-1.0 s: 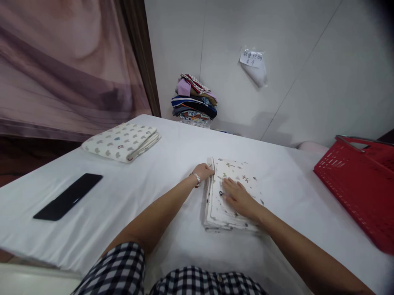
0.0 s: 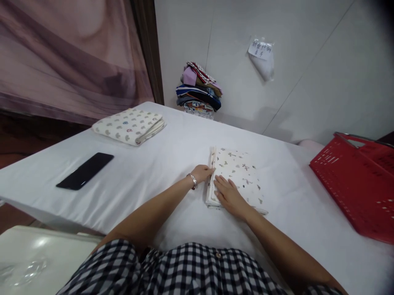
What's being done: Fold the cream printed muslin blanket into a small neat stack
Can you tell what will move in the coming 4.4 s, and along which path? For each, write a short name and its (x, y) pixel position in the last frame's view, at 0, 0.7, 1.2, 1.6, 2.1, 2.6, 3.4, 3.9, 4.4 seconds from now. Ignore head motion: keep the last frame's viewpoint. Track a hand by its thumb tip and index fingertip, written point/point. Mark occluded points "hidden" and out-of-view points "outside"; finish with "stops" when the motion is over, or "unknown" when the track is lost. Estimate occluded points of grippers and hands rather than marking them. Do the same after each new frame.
left hand: (216, 169)/(210, 176) (213, 188)/(206, 193) (210, 196)/(205, 198) (210, 195)/(206, 198) (212, 191)/(207, 194) (211, 174)/(210, 178) (221, 161)/(216, 162) (215, 159)/(212, 155) (216, 151)/(214, 152)
right hand: (216, 192)/(212, 182) (216, 199)/(214, 195) (215, 199)/(213, 198) (213, 202)/(211, 200) (214, 203)/(212, 197) (219, 199)/(217, 194) (212, 204)/(209, 199) stops

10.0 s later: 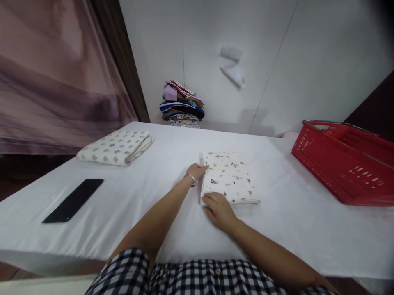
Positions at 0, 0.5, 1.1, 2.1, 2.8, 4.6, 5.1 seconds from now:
left hand: (207, 166)/(202, 170) (210, 171)/(204, 167) (213, 182)/(213, 175) (216, 184)/(214, 176) (214, 184)/(215, 176) (217, 189)/(217, 179) (208, 175)/(204, 169)
right hand: (207, 208)/(201, 200) (207, 209)/(200, 200) (257, 204)/(258, 192) (258, 201)/(254, 188) (259, 201)/(254, 189) (235, 158)/(240, 153) (239, 158)/(244, 155)

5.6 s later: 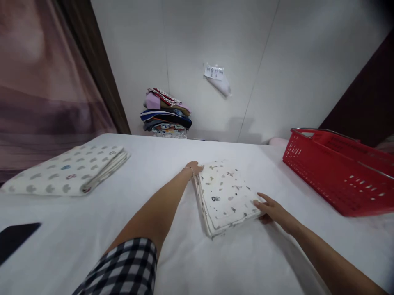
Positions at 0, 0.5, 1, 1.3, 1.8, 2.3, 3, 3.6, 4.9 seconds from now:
cream printed muslin blanket: (226, 195) (219, 192) (215, 194) (218, 195) stops
left hand: (205, 167)/(199, 164) (185, 195)/(182, 196) (178, 200)/(178, 200) (181, 212)/(182, 201) (179, 213)/(186, 202) (189, 209)/(193, 205) (192, 214)/(197, 216) (196, 212)/(199, 211) (178, 213)/(186, 209)
right hand: (255, 200)/(256, 194) (242, 173)/(247, 165) (232, 206)/(227, 203) (222, 217)/(218, 213) (218, 218)/(215, 210) (214, 217)/(212, 209) (217, 212)/(214, 210) (212, 219)/(213, 212) (215, 217)/(213, 213)

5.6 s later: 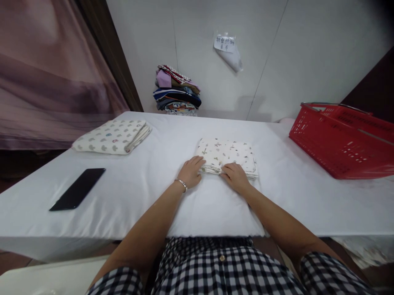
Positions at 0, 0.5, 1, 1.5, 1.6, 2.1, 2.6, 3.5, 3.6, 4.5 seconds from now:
left hand: (198, 173)/(206, 162) (201, 169)/(205, 163) (199, 167)/(204, 164) (200, 172)/(204, 163) (201, 170)/(204, 163) (203, 170)/(205, 161) (203, 167)/(205, 165) (206, 167)/(213, 163) stops
right hand: (221, 173)/(221, 171) (223, 170)/(222, 169) (222, 172)/(221, 171) (222, 175)/(221, 170) (223, 173)/(221, 170) (224, 170)/(222, 168) (223, 171)/(222, 169) (256, 167)/(255, 170) (255, 167)/(256, 173) (252, 172)/(260, 174)

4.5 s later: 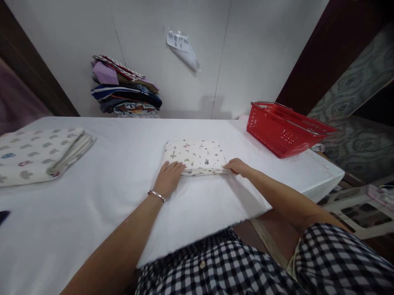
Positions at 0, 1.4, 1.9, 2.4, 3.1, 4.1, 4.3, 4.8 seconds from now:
right hand: (223, 168)/(230, 168) (224, 168)/(229, 169) (224, 166)/(230, 167) (221, 170)/(227, 170) (221, 170)/(226, 172) (223, 165)/(226, 167) (223, 164)/(225, 166) (223, 165)/(222, 168)

